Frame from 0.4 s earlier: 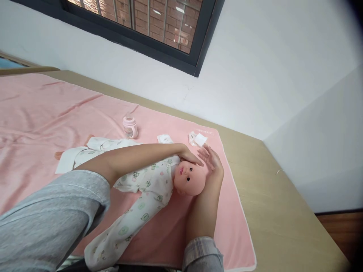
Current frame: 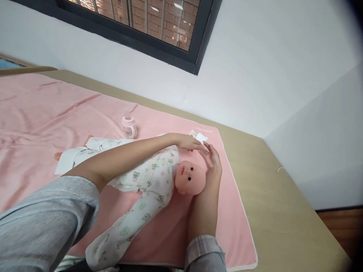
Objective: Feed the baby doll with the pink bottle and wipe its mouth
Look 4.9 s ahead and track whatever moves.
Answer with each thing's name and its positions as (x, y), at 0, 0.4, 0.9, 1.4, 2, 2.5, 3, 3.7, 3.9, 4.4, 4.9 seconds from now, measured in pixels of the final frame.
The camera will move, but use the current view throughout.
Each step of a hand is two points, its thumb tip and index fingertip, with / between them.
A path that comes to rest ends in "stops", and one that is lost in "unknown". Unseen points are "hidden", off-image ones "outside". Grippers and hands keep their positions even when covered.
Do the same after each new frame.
white tissue wipe: (201, 138) (208, 150) (194, 166) (182, 155) (175, 167) (177, 174) (178, 171) (180, 165) (181, 166) (184, 165) (184, 164)
left hand: (206, 150)/(203, 150) (197, 142)/(201, 134) (191, 167)/(195, 162) (184, 158)/(182, 157) (178, 164)/(179, 165) (177, 171)/(179, 176) (176, 167)/(178, 171) (176, 162)/(183, 166) (177, 162)/(184, 166) (179, 165)/(186, 172) (177, 164)/(185, 170)
right hand: (210, 144)/(205, 143) (217, 145)/(215, 146) (198, 163)/(197, 154) (185, 148)/(187, 130) (212, 143)/(212, 134) (204, 142)/(202, 141) (199, 145)/(198, 144) (207, 144)/(203, 143) (205, 145)/(202, 144) stops

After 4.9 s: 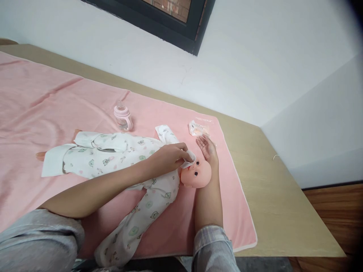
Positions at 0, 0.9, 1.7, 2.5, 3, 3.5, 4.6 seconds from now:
white tissue wipe: (189, 159) (188, 163) (187, 160) (190, 161) (191, 160) (184, 148) (166, 146)
left hand: (182, 160)/(190, 165) (185, 166)/(187, 170) (183, 161)/(187, 164) (184, 161)/(192, 166) (185, 161)/(193, 165) (180, 151)/(187, 154) (154, 133)/(165, 135)
right hand: (205, 137)/(203, 136) (209, 135)/(205, 133) (205, 135)/(203, 136) (205, 136)/(203, 136) (205, 134)/(202, 133) (208, 135)/(205, 134) (177, 148)/(172, 149)

